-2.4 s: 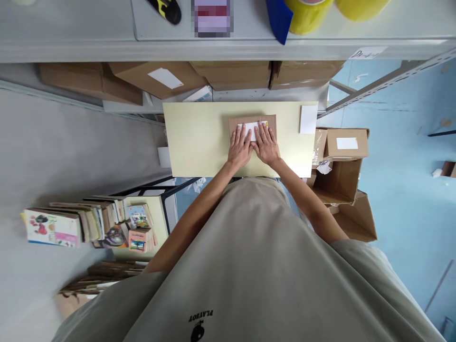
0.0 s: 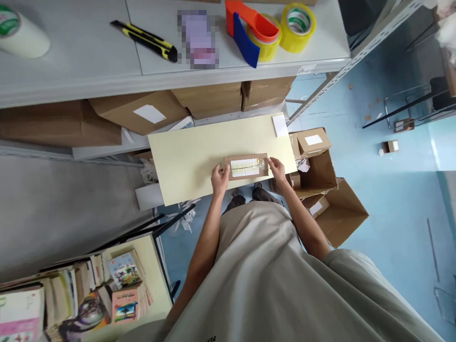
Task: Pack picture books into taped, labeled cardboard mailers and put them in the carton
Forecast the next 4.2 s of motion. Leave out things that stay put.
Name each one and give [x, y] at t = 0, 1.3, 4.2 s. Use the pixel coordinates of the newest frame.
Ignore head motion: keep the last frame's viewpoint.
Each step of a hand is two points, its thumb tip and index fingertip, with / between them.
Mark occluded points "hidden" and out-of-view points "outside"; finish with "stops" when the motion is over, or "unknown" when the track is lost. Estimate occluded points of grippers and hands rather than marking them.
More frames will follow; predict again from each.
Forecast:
labeled brown cardboard mailer: [246, 167] [330, 161] hidden
left hand: [227, 166]/[223, 164] [319, 178]/[314, 172] [307, 167]/[300, 168]
right hand: [266, 156]/[266, 158] [344, 165]/[342, 166] unknown

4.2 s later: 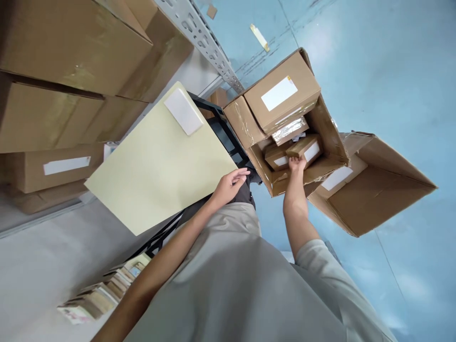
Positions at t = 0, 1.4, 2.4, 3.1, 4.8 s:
left hand: [249, 177]/[249, 171] [79, 318]/[88, 299] [138, 291]/[143, 284] [101, 320]/[112, 310] [131, 300]/[133, 294]

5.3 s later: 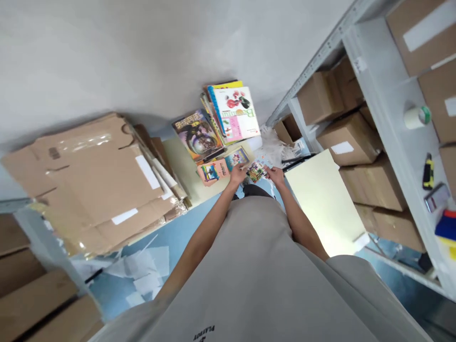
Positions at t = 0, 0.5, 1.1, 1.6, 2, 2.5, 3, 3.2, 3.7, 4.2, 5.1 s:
small blue picture book with pink back: [256, 171] [305, 189] [342, 186] [345, 185] [347, 184] [352, 180] [344, 183] [343, 178] [348, 186] [348, 179] [341, 178]
right hand: [262, 166]/[268, 173] [317, 188]/[315, 201] [361, 192]/[350, 189] [362, 192]/[349, 196] [368, 191]/[352, 188] [367, 186]/[349, 184] [365, 188]/[350, 183] [368, 191]/[358, 183] [368, 192]/[350, 190] [358, 188]/[344, 181] [354, 190]/[352, 181]

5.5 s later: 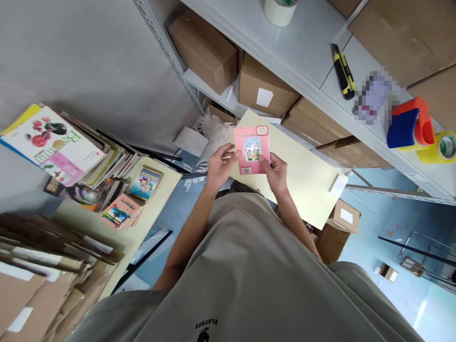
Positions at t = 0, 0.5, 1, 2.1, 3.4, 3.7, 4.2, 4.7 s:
small blue picture book with pink back: [252, 150] [248, 148] [252, 151] [251, 152] [272, 150] [259, 145] [252, 138] [251, 136]
left hand: [243, 153]/[240, 148] [246, 155]/[244, 157] [241, 155]/[238, 151] [247, 159]/[241, 160] [266, 168]/[272, 167] [250, 148]/[252, 147] [242, 143]/[241, 139] [239, 144]/[240, 139]
right hand: [258, 155]/[255, 157] [247, 161]/[254, 147] [261, 158]/[260, 152] [265, 164]/[264, 159] unknown

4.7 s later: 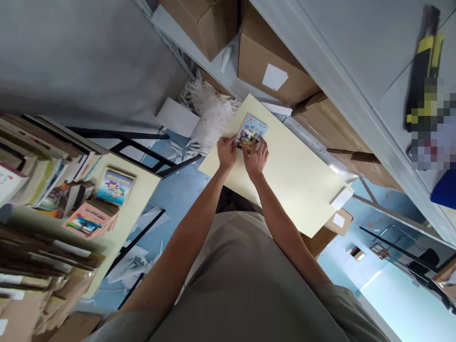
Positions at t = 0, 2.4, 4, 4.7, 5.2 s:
white foam wrapping sheet: hidden [206, 117] [82, 89] hidden [297, 198]
left hand: [235, 142]/[237, 135] [223, 135]/[222, 134] [49, 108]/[77, 101] unknown
right hand: [245, 147]/[252, 138] [221, 118]/[222, 119] outside/[50, 28] unknown

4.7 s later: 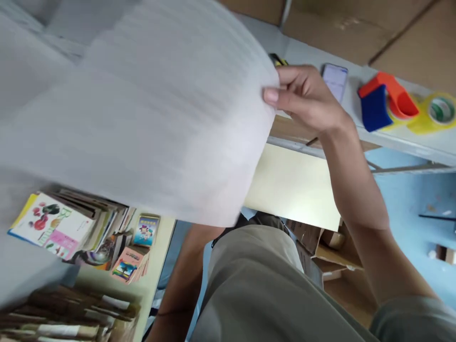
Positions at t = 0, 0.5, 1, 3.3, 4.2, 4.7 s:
small blue picture book with pink back: [236, 152] [236, 152] [236, 152] [300, 182] [299, 191] [299, 191]
white foam wrapping sheet: [153, 119] [283, 183] [265, 184] [276, 178] [281, 183] [275, 186]
right hand: [252, 94]/[255, 105] [371, 185]/[346, 179] [321, 196]/[319, 197] unknown

